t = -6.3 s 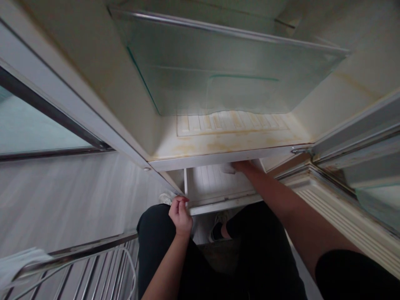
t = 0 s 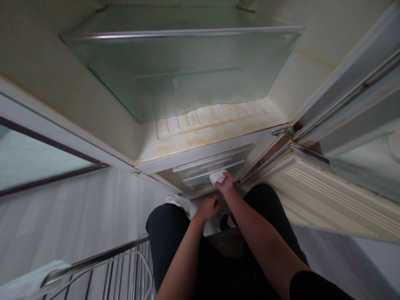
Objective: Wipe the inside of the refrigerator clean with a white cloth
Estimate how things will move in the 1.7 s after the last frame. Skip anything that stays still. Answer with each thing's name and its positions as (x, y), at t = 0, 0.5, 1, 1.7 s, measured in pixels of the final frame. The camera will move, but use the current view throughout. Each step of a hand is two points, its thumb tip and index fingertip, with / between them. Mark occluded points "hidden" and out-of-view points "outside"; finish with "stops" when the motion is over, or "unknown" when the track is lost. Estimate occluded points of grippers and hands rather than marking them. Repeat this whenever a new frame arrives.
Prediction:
white cloth: (217, 178) hidden hidden (233, 219)
white plastic freezer drawer: (211, 189) (220, 186) (220, 189) (222, 191)
left hand: (220, 205)/(222, 202) (215, 196)/(216, 195) (218, 198)/(217, 195) (199, 192)/(190, 187)

